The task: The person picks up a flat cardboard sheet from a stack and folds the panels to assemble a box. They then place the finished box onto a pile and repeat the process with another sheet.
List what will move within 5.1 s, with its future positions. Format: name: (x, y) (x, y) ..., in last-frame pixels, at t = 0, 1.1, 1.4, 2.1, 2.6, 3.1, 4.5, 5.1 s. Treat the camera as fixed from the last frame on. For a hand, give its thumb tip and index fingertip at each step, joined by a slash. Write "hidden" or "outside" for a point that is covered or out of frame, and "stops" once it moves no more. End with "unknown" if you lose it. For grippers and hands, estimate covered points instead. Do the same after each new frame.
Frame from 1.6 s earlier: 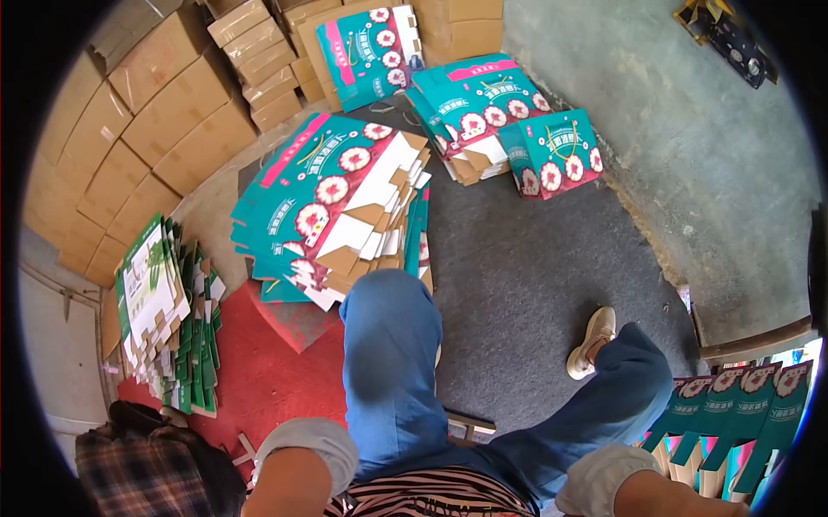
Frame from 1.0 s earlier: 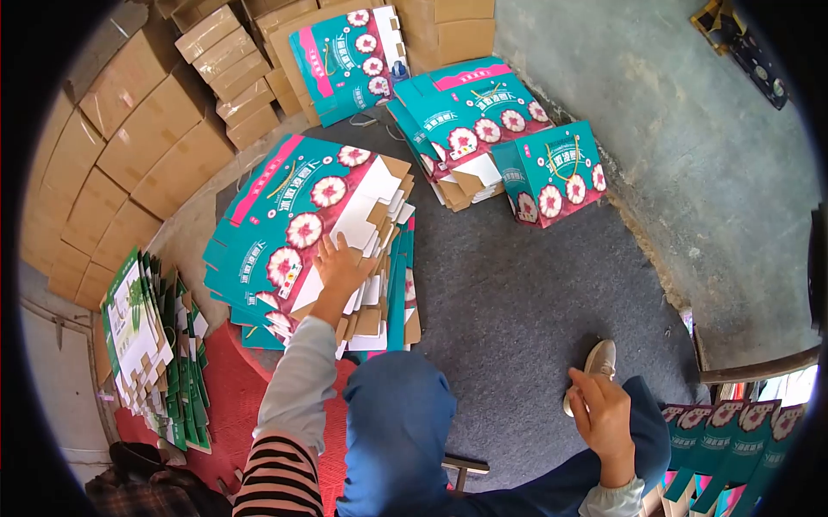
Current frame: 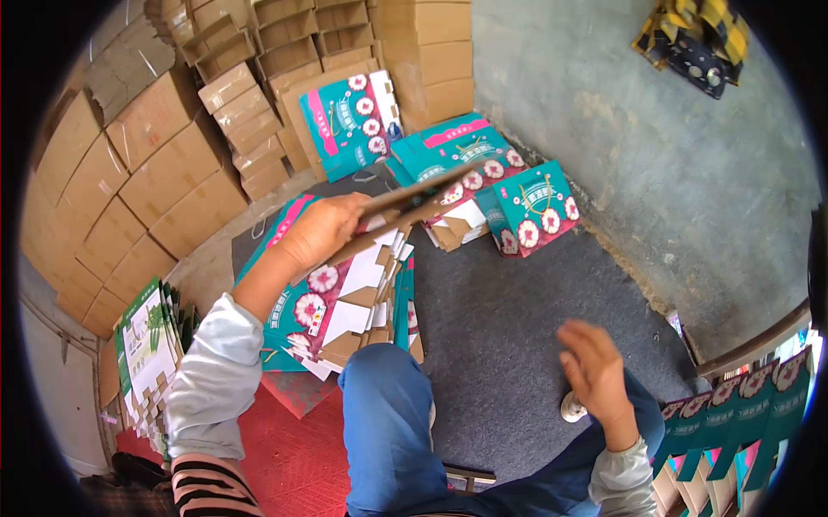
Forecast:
teal printed cardboard gift box: (395, 211) (508, 390) (505, 398) (561, 354) (567, 349) (552, 350) (534, 355) (529, 382)
left hand: (360, 219)/(368, 207) (531, 375)/(490, 345) (494, 383)/(486, 351) (528, 386)/(547, 344) (543, 374)/(559, 327) (543, 367)/(549, 330) (554, 425)/(552, 403) (514, 425)/(512, 397)
right hand: (564, 358)/(570, 334) (556, 409)/(559, 408) (546, 414)/(556, 414) (588, 351)/(586, 358) (557, 406)/(566, 395) (552, 427)/(559, 416) (598, 297)/(604, 294) (610, 343)/(603, 362)

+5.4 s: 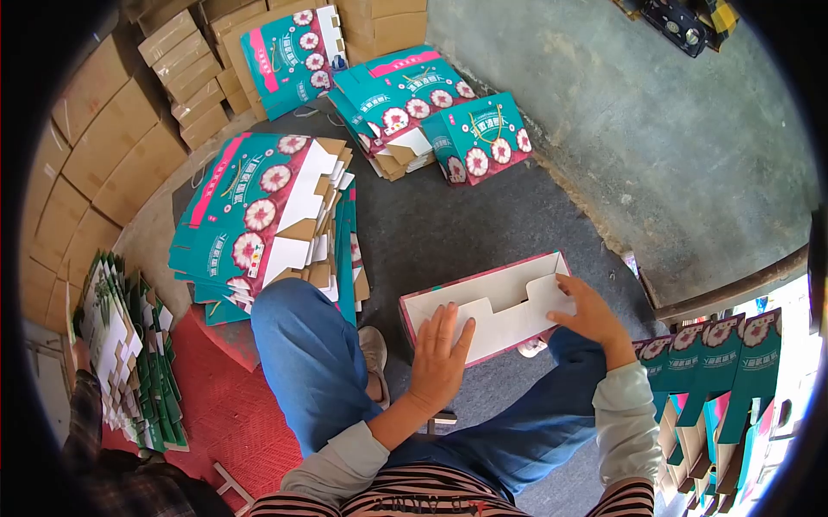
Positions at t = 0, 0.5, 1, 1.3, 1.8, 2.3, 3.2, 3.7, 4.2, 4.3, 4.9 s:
teal printed cardboard gift box: (489, 310) (494, 312) (496, 311) (492, 313) (511, 238) (486, 320) (494, 305) (490, 310) (490, 306) stops
left hand: (470, 351)/(466, 319) (478, 371)/(478, 335) (454, 342)/(433, 312) (399, 291)/(407, 320) (399, 292)/(403, 268) (387, 299)/(398, 293) (448, 315)/(428, 309) (414, 312)/(414, 311) (439, 323)/(443, 301) (439, 326)/(448, 303) (435, 328)/(449, 304)
right hand: (553, 318)/(559, 279) (543, 342)/(536, 310) (561, 306)/(564, 286) (581, 257)/(562, 275) (612, 258)/(586, 261) (561, 277)/(547, 284) (571, 255)/(562, 269) (541, 306)/(550, 270) (529, 307)/(532, 267) (530, 307)/(532, 267) (562, 282)/(573, 277)

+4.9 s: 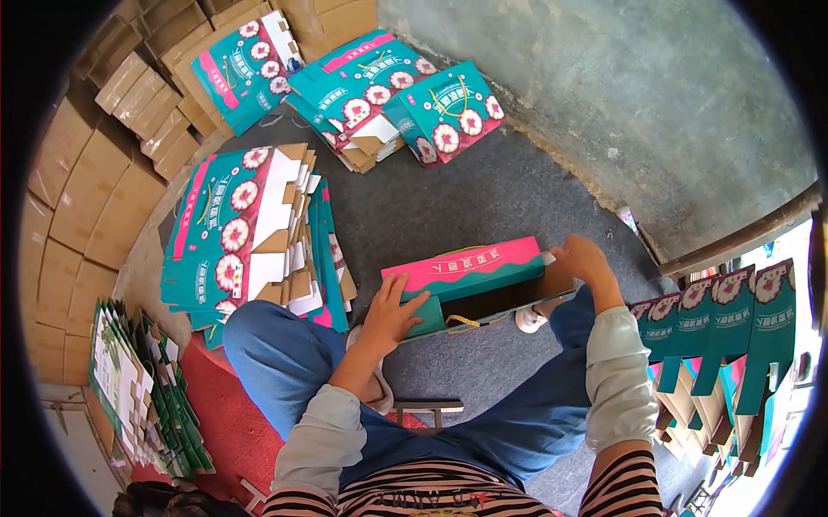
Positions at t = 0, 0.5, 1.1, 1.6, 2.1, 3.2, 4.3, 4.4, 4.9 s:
teal printed cardboard gift box: (472, 287) (467, 292) (467, 292) (462, 287) (549, 222) (595, 275) stops
stack of nested teal boxes: (718, 339) (718, 339) (718, 339) (718, 339) (718, 339) (718, 339) (699, 342) (701, 345) (703, 354)
right hand: (548, 254)/(560, 246) (524, 291)/(532, 286) (524, 291)/(547, 261) (524, 288)/(544, 261) (621, 219)/(646, 218) (623, 346)/(624, 346) (639, 394)/(634, 388) (638, 395)/(634, 389) unknown

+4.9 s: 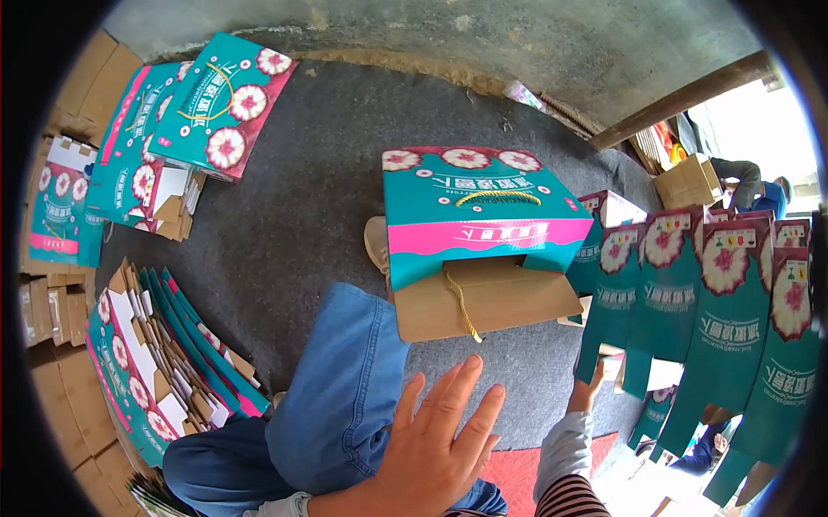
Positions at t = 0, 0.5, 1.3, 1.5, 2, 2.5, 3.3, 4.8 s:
stack of nested teal boxes: (690, 260) (694, 271) (669, 255) (669, 255) (674, 256) (678, 259) (675, 270) (644, 378)
left hand: (493, 441)/(500, 390) (511, 437)/(525, 388) (548, 447)/(556, 406) (556, 445)/(560, 405) (569, 463)/(580, 420) (643, 279)/(630, 245) unknown

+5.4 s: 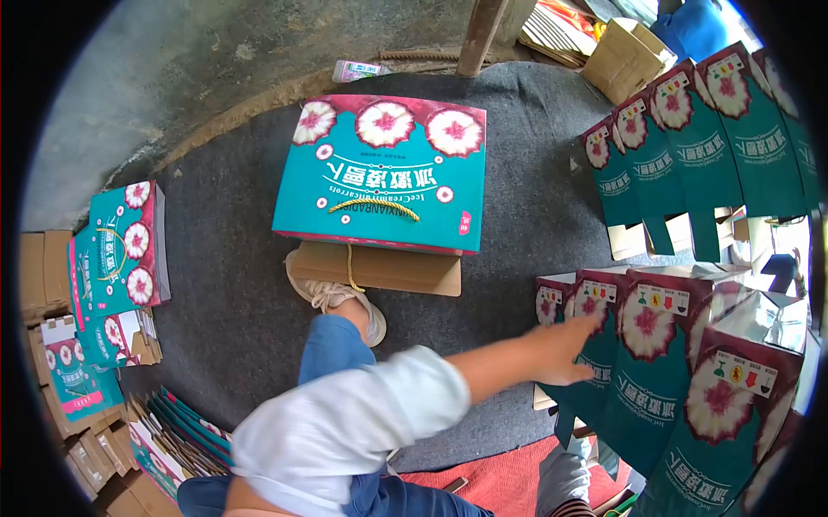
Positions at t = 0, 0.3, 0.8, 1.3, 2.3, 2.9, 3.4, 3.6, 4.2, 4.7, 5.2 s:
teal printed cardboard gift box: (382, 185) (382, 185) (382, 185) (382, 185) (382, 185) (382, 185) (382, 185) (382, 185) (382, 177) (534, 200) (536, 192)
stack of nested teal boxes: (660, 375) (662, 407) (681, 432) (703, 388) (721, 379) (721, 379) (721, 379) (721, 379) (721, 379) (721, 379) hidden
left hand: (586, 375)/(589, 315) (333, 456)/(318, 378) outside/(288, 516) outside outside outside outside outside outside outside outside
right hand: (584, 401)/(577, 402) (524, 417)/(520, 422) (546, 331)/(566, 308) (595, 338)/(611, 313) (634, 432)/(628, 433) (753, 426)/(751, 411) (631, 421)/(628, 424) (474, 363)/(480, 347) (413, 203)/(397, 211) (585, 233)/(562, 244) (551, 250)/(541, 238)

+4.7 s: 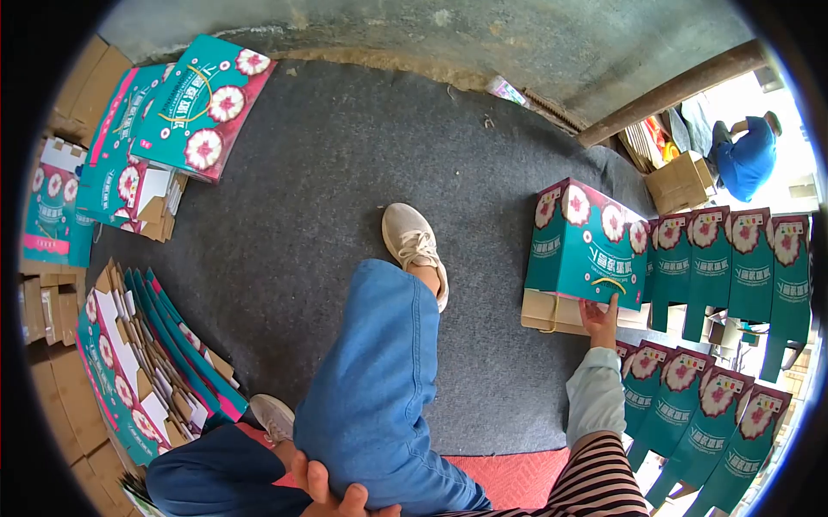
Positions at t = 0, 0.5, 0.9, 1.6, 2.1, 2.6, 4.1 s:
teal printed cardboard gift box: (586, 256) (588, 251) (545, 442) stops
teal printed cardboard gift box: (116, 375) (116, 375) (116, 375) (116, 409) (99, 426) hidden (206, 404)
left hand: (398, 513)/(359, 485) (393, 509)/(356, 481) outside (167, 408)/(145, 412) (116, 434)/(111, 426) unknown
right hand: (616, 292)/(593, 295) (584, 297)/(579, 285) (370, 352)/(365, 302) (214, 435)/(194, 412) (216, 442)/(196, 419) (151, 509)/(109, 490) (203, 361)/(221, 354)

